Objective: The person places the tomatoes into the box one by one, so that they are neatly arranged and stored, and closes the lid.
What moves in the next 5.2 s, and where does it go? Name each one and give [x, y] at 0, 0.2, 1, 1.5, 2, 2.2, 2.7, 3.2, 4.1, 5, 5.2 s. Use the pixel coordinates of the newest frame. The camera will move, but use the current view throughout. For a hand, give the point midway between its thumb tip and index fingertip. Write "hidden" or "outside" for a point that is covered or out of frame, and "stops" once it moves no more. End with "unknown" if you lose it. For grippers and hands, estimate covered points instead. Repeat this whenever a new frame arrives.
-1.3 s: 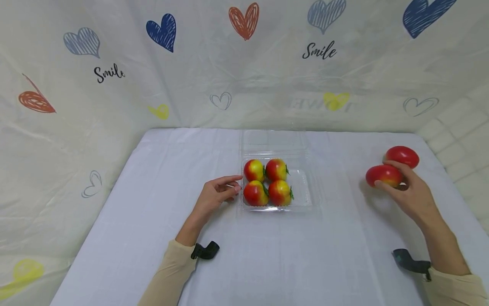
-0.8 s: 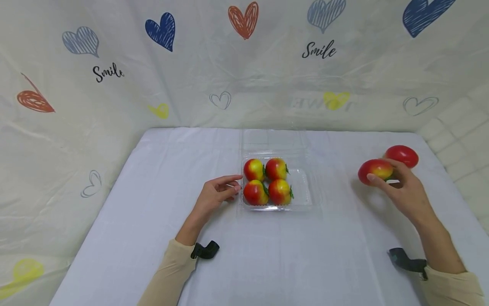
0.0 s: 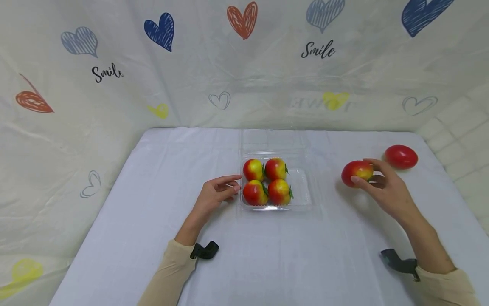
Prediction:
red and yellow tomato: [358, 173] [352, 174] [338, 173] [328, 170] [320, 168] [317, 168] [308, 168] [303, 169] [300, 171] stops
right hand: [366, 171] [361, 171] [347, 171] [337, 169] [328, 167] [325, 166] [317, 167] [312, 167] [309, 170] [306, 172] [306, 172]

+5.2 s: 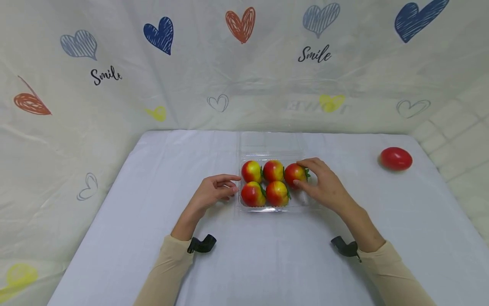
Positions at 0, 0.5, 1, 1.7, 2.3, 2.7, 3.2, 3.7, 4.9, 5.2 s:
right hand: [303, 174] [304, 174] [304, 172] [305, 172] [309, 170] [327, 160] [351, 155] [366, 155] [400, 153] [406, 153]

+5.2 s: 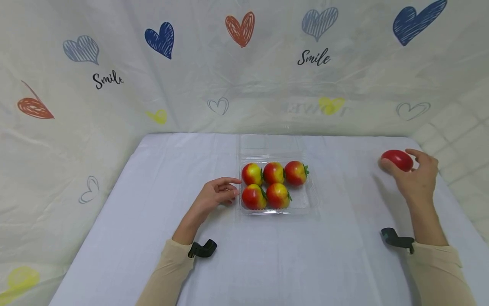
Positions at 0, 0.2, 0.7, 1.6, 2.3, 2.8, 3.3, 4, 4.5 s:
red and yellow tomato: [397, 161] [397, 161] [397, 162] [397, 162] [388, 160] [372, 158] [366, 159] [356, 161] [348, 165]
right hand: [407, 155] [408, 156] [410, 159] [410, 159] [398, 156] [381, 155] [375, 156] [366, 160] [359, 164]

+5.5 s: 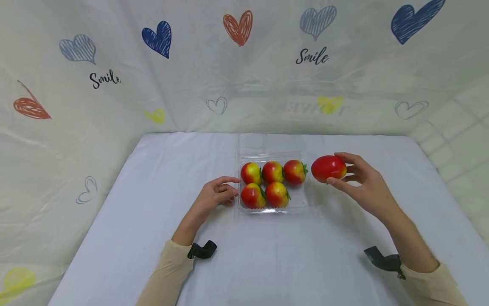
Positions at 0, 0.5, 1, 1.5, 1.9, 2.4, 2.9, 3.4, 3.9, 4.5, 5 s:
red and yellow tomato: [329, 169] [325, 174] [317, 181] [310, 185] [304, 190] [303, 192] [301, 194] stops
left hand: [244, 186] [244, 187] [244, 187] [244, 187] [244, 187] [245, 187] [244, 187] [244, 187] [244, 184] [237, 172] [239, 166]
right hand: [339, 168] [335, 172] [327, 179] [319, 184] [312, 189] [308, 191] [307, 193] [308, 192] [318, 178] [321, 165] [318, 161]

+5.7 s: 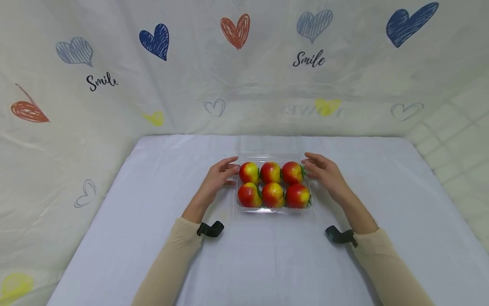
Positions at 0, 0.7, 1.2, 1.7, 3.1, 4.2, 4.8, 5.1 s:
left hand: [245, 163] [245, 161] [244, 158] [243, 154] [240, 131] [238, 135] stops
right hand: [312, 158] [311, 157] [312, 156] [313, 156] [313, 156] [317, 141] [323, 137] [326, 136]

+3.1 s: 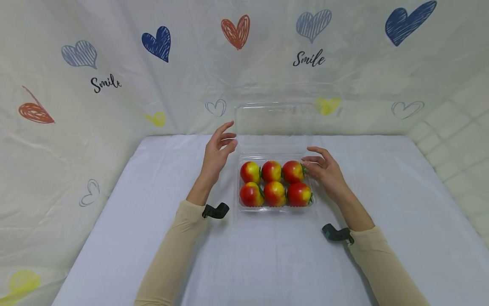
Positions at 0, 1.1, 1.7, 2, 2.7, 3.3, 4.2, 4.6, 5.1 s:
clear plastic box with hinged lid: [274, 184] [274, 179] [275, 179] [275, 179] [275, 170] [275, 169] [275, 167] stops
left hand: [241, 131] [238, 134] [239, 137] [240, 135] [240, 136] [242, 147] [243, 162] [245, 166] [245, 171]
right hand: [313, 154] [318, 140] [323, 136] [326, 134] [326, 140] [325, 149] [327, 162] [325, 166] [324, 171]

